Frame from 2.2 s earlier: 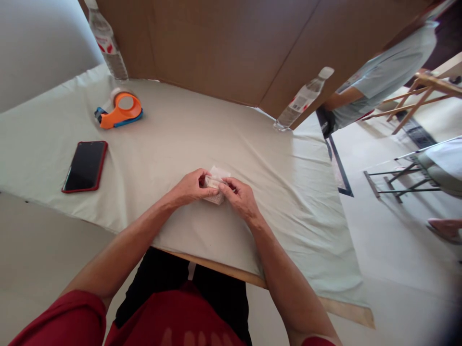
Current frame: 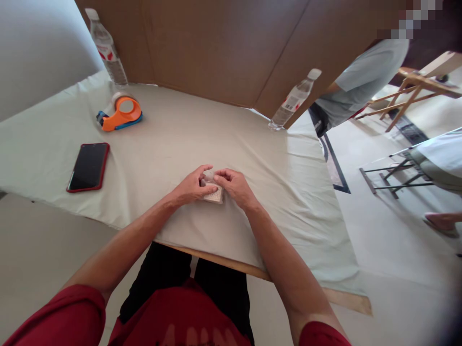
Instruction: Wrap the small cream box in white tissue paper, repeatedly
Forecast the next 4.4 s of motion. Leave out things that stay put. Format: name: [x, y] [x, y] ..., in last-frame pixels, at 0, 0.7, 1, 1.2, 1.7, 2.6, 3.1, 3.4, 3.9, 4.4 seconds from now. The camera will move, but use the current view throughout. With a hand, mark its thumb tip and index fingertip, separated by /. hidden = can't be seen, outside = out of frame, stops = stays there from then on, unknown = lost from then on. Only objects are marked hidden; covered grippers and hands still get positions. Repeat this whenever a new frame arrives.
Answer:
left hand: [216, 189]/[212, 168] [212, 185]/[213, 176] [210, 185]/[211, 175] [210, 184]/[212, 180] [210, 183]/[211, 182] [209, 184]/[210, 183] [201, 174]/[202, 171] [205, 184]/[206, 173] stops
right hand: [213, 177]/[212, 178] [214, 178]/[211, 181] [215, 178]/[213, 180] [215, 180]/[211, 182] [215, 189]/[209, 186] [211, 194]/[207, 186] [222, 189]/[226, 173] [206, 199]/[217, 169] [208, 197]/[216, 171] [216, 184]/[211, 185]

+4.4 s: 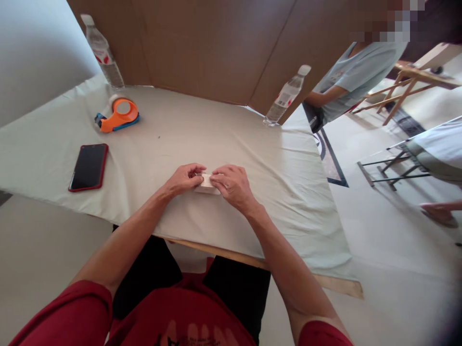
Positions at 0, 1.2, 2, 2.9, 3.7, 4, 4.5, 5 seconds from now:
white tissue paper: [207, 184] [209, 182] [211, 181] [211, 176] [210, 174] [213, 175] [214, 171] [205, 173]
left hand: [202, 179]/[205, 170] [203, 179]/[207, 169] [201, 180]/[207, 167] [203, 180]/[202, 168] [200, 174]/[208, 163] [195, 167]/[200, 162] [195, 170]/[193, 170] [183, 161]/[179, 156]
right hand: [213, 179]/[209, 181] [212, 171]/[212, 174] [212, 165]/[212, 168] [211, 158]/[214, 163] [204, 165]/[213, 163] [227, 157]/[227, 163] [229, 157]/[230, 165] [230, 165]/[231, 165]

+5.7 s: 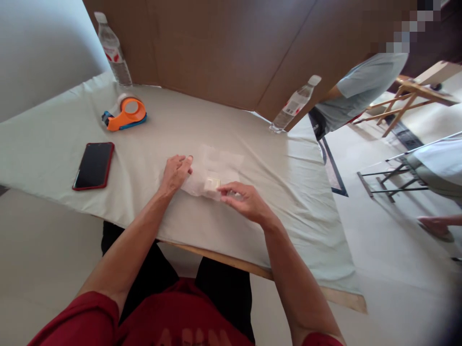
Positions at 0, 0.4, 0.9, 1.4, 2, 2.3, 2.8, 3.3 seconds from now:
small cream box: [212, 185] [212, 185] [264, 188] [273, 198] [273, 198] [273, 198] [277, 196] [227, 185]
white tissue paper: [211, 173] [211, 190] stops
right hand: [220, 198]/[216, 192] [223, 206]/[217, 202] [253, 191]/[259, 179] [220, 197]/[223, 179] [209, 196]/[213, 182] [209, 197]/[214, 182] [262, 197]/[272, 181] [221, 193]/[227, 175]

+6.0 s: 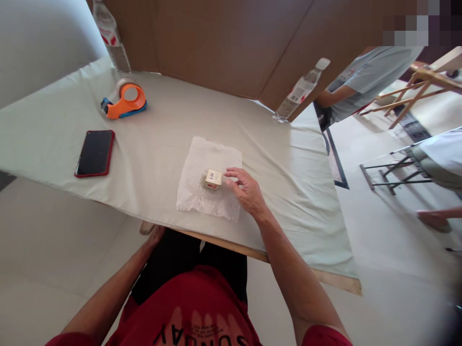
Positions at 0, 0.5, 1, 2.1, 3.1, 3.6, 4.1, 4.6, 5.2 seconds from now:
small cream box: [213, 179] [213, 179] [213, 179] [215, 184] [218, 188] [219, 189] [209, 187] stops
white tissue paper: [211, 179] [211, 179] [212, 177] [219, 178] [222, 179] [221, 177] [220, 174] stops
left hand: [173, 215]/[171, 208] [181, 237]/[191, 232] [202, 200]/[203, 199] [202, 194]/[203, 196] [215, 183]/[212, 183] [214, 184]/[211, 182] [202, 178]/[203, 169] [191, 176]/[186, 169] [198, 179]/[189, 179]
right hand: [227, 181]/[222, 177] [210, 220]/[207, 209] [219, 199]/[216, 202] [215, 189]/[214, 178] [225, 186]/[226, 188] [233, 181]/[232, 181] [215, 193]/[210, 186] [209, 192]/[208, 186] [207, 189]/[208, 187]

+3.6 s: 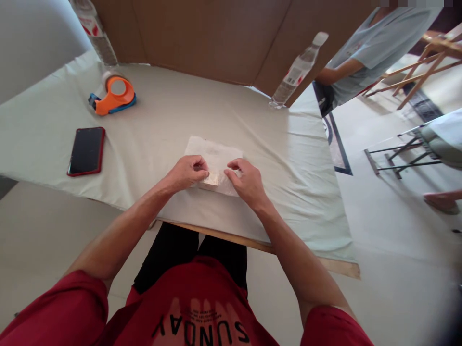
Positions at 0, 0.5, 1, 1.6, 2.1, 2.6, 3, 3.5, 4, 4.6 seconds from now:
small cream box: [213, 179] [203, 178] [203, 178] [203, 178] [203, 178] [203, 178] [213, 180] [218, 180] stops
white tissue paper: [214, 166] [213, 163] [209, 163] [210, 162] [215, 161] [217, 160] [222, 167] [224, 168] [218, 167] [217, 167]
left hand: [208, 174]/[206, 173] [194, 169]/[197, 159] [185, 168]/[180, 161] [192, 170]/[182, 171] [198, 166]/[195, 166] [202, 166]/[199, 166] [203, 177]/[212, 177] [212, 180]/[213, 174] stops
right hand: [227, 170]/[226, 171] [209, 183]/[205, 177] [204, 183]/[203, 177] [202, 180]/[204, 178] [204, 176]/[202, 172] [205, 184]/[206, 177] [234, 189]/[232, 182] [234, 177]/[248, 165] [226, 175]/[235, 159] [223, 171]/[227, 158]

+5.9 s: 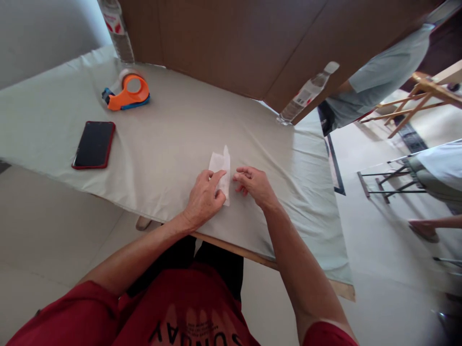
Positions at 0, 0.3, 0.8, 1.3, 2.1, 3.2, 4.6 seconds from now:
white tissue paper: [220, 175] [223, 175] [226, 173] [224, 174] [216, 191] [217, 183] [218, 178]
left hand: [216, 191]/[225, 172] [217, 192]/[230, 180] [216, 190]/[225, 185] [215, 189]/[221, 183] [214, 189]/[215, 170] [216, 182]/[215, 169] [218, 189]/[222, 169]
right hand: [233, 174]/[235, 171] [222, 169]/[227, 169] [225, 169]/[225, 166] [219, 167]/[220, 167] [215, 198]/[208, 181] [222, 178]/[223, 182] [224, 177]/[222, 162]

